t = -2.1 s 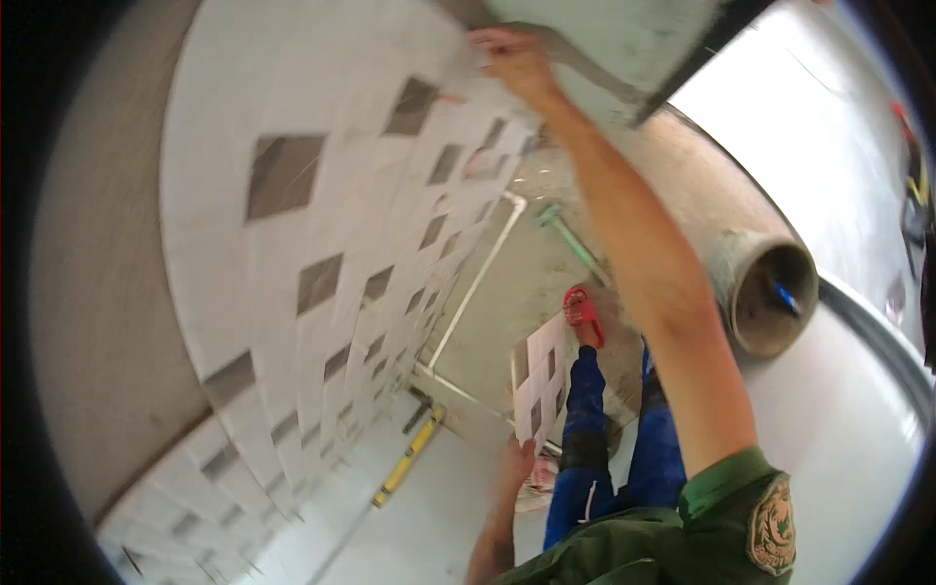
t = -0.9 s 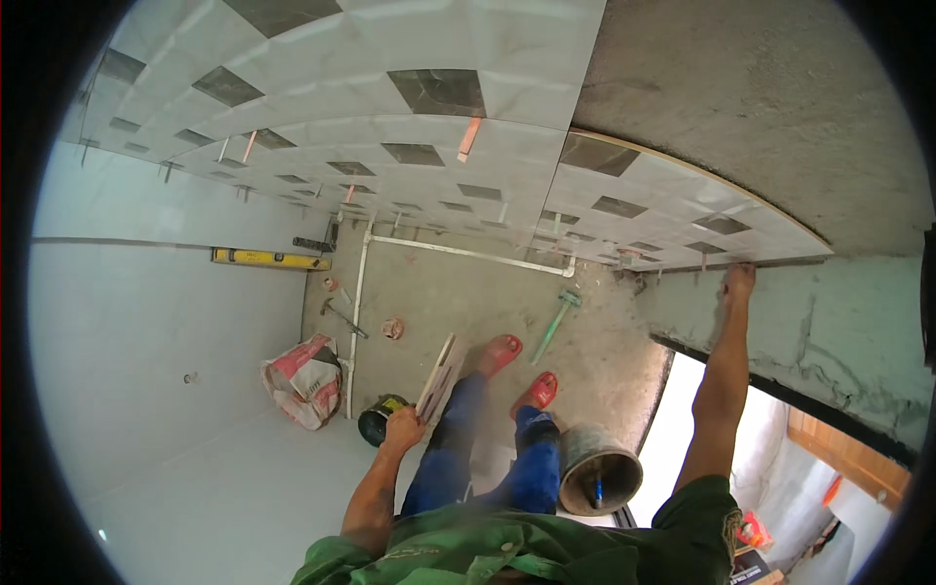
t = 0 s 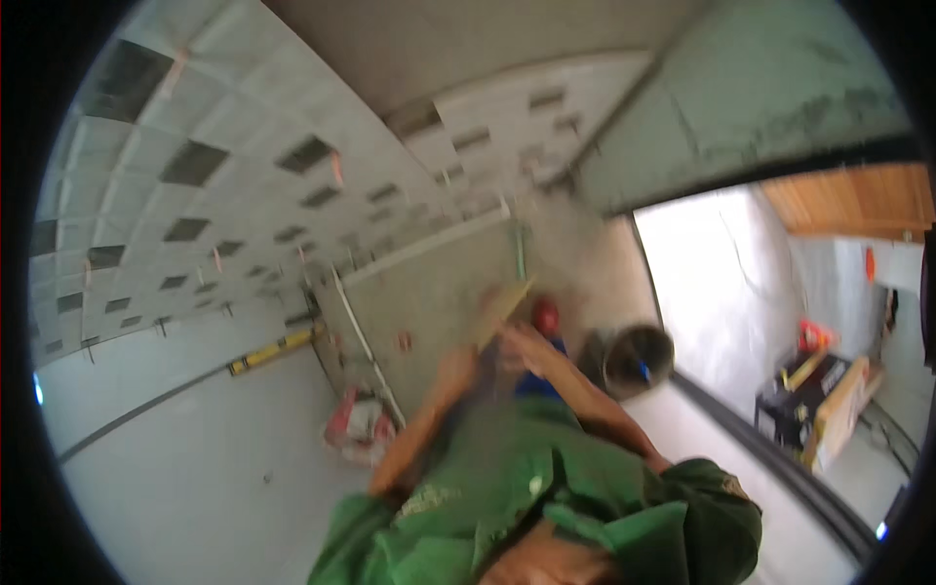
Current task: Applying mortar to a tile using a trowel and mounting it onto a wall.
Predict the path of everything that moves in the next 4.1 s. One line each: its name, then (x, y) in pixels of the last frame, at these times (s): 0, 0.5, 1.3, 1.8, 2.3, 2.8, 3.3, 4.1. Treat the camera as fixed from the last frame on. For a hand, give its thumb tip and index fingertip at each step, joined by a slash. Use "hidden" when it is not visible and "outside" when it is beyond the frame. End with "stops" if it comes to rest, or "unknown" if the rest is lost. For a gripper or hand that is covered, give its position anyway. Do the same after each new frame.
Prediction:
white patterned tile with tan back: (493, 322) (552, 292) (590, 382) (573, 359) (581, 356) (588, 335) (568, 328) (559, 324)
trowel with blue handle: (642, 369) (642, 369) (642, 369) (642, 369) (642, 369) (642, 369) (636, 366) (608, 327)
left hand: (472, 358)/(468, 352) (510, 295)/(505, 284) (542, 363)/(550, 353) (545, 283)/(549, 270) (608, 295)/(610, 282) (627, 286)/(635, 276) (634, 375)/(644, 368) (612, 339)/(611, 333)
right hand: (494, 334)/(497, 318) (557, 353)/(553, 335) (610, 411)/(608, 396) (556, 382)/(562, 366) (554, 351)/(557, 346) (569, 318)/(569, 317) (554, 312)/(553, 312) (532, 328)/(537, 317)

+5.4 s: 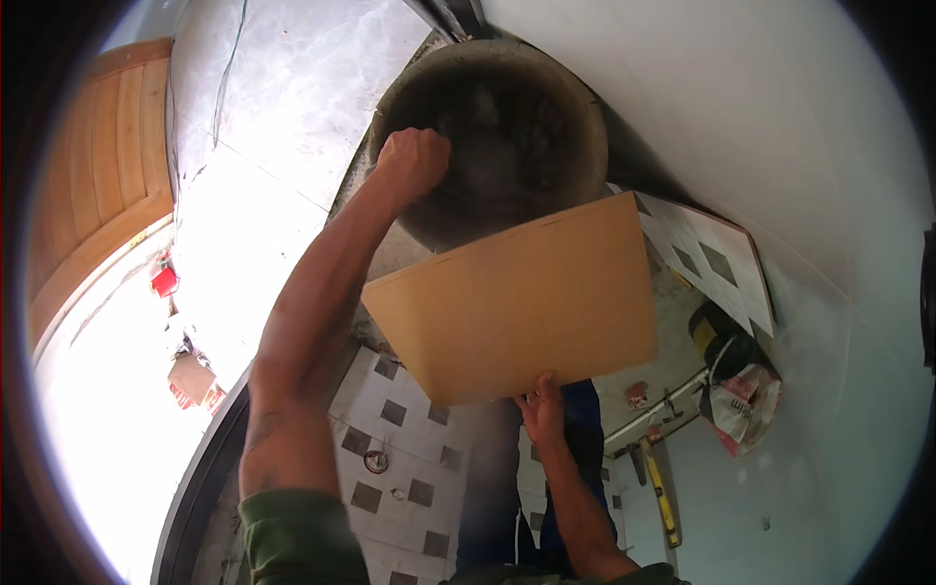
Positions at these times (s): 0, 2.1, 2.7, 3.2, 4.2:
trowel with blue handle: (434, 158) hidden hidden (462, 193) hidden
left hand: (436, 161)/(434, 159) (451, 194)/(447, 192) (496, 179)/(489, 190) (487, 193)/(489, 187) (442, 146)/(441, 146)

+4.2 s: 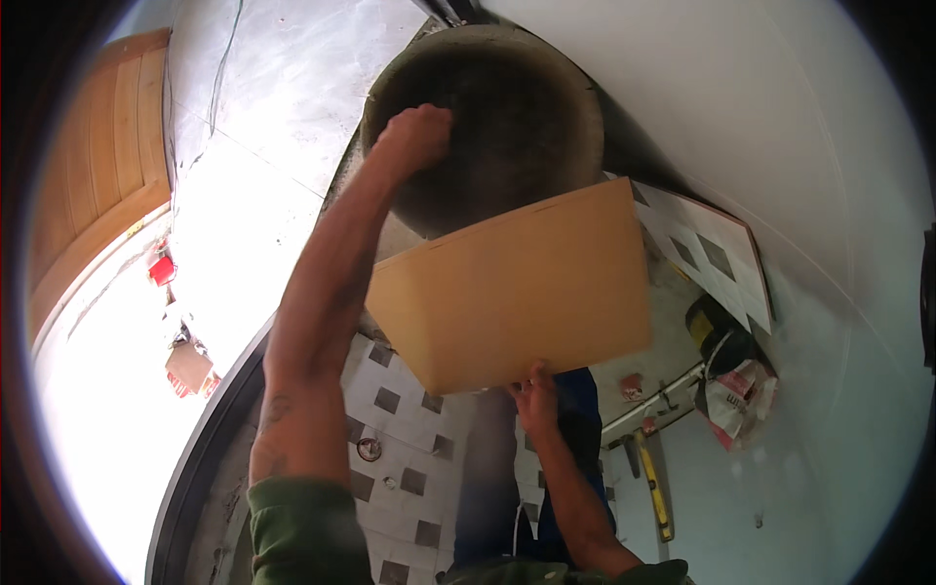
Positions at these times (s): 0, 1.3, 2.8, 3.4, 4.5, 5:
trowel with blue handle: hidden (449, 180) (436, 163) hidden (536, 315) (456, 280)
left hand: (432, 130)/(432, 131) (471, 184)/(470, 179) (451, 159)/(451, 163) (504, 182)/(496, 187) (536, 342)/(533, 319) (448, 325)/(435, 298)
right hand: (537, 361)/(534, 348) (541, 358)/(545, 347) (551, 360)/(557, 347) (557, 360)/(560, 349) (530, 361)/(543, 345) (556, 345)/(545, 326)

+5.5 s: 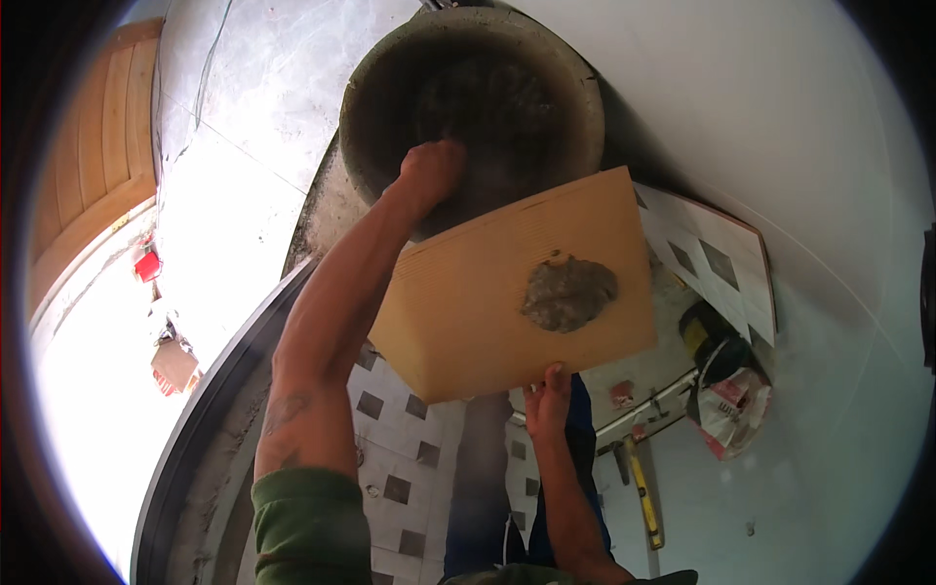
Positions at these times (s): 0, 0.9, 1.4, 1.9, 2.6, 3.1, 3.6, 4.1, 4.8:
trowel with blue handle: (428, 225) (415, 146) (435, 177) (455, 209) (508, 330) (509, 357) (499, 314) (538, 266) (576, 213)
left hand: (446, 153)/(444, 154) (433, 136)/(431, 138) (448, 185)/(448, 186) (497, 181)/(483, 198) (516, 344)/(509, 316) (495, 398)/(480, 374) (494, 325)/(469, 306) (526, 296)/(501, 261) (575, 233)/(540, 202)
right hand: (561, 361)/(557, 347) (555, 364)/(552, 347) (555, 366)/(553, 354) (553, 368)/(552, 354) (524, 369)/(538, 353) (544, 350)/(556, 333) (554, 346)/(547, 334) stops

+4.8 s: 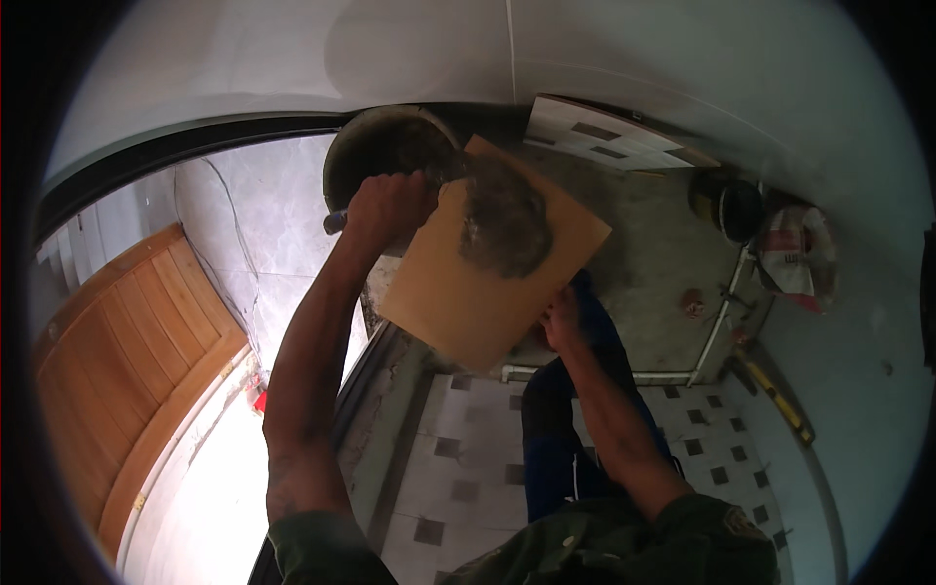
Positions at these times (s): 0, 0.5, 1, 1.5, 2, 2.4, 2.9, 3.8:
trowel with blue handle: (429, 180) (433, 196) (458, 274) (467, 232) (442, 242) (456, 261) (451, 244) (443, 306)
left hand: (432, 189)/(410, 188) (433, 202)/(421, 204) (458, 283)/(445, 277) (480, 251)/(472, 238) (441, 258)/(439, 253) (459, 269)/(458, 263) (449, 275)/(446, 266) (454, 324)/(452, 323)

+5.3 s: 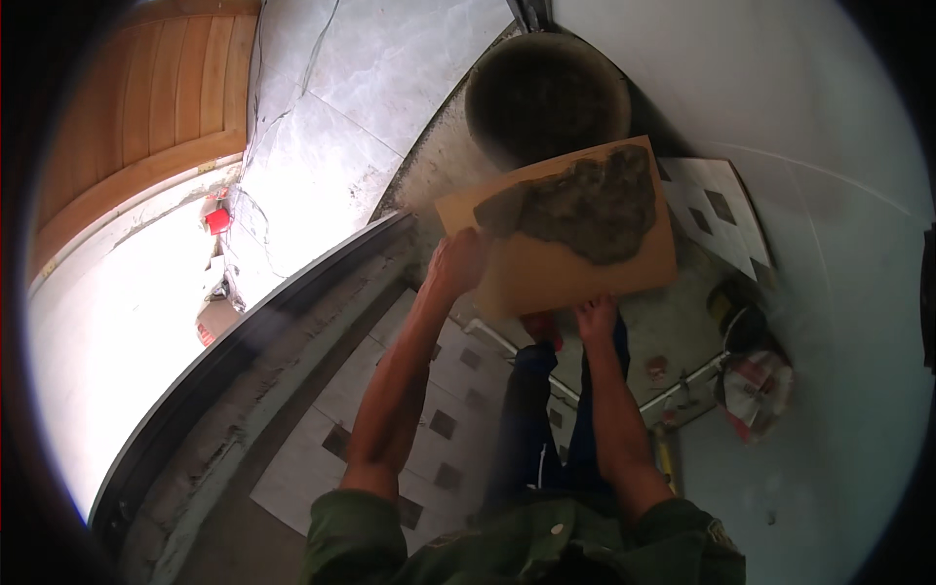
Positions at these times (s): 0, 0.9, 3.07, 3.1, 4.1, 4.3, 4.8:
white patterned tile with tan back: (560, 230) (556, 233) (556, 223) (558, 224) (579, 228) (567, 223) (573, 232)
trowel with blue handle: (484, 230) (446, 265) (588, 251) (590, 253) (583, 323) (586, 329) (610, 343)
left hand: (494, 232)/(476, 245) (443, 266)/(432, 272) (584, 265)/(579, 250) (584, 272)/(580, 256) (609, 268)/(612, 291) (616, 282)/(605, 304) (636, 292)/(644, 313)
right hand: (609, 282)/(600, 276) (610, 285)/(600, 278) (625, 294)/(606, 277) (622, 293)/(602, 276) (635, 302)/(605, 277) (629, 296)/(598, 270) (592, 293)/(576, 279)

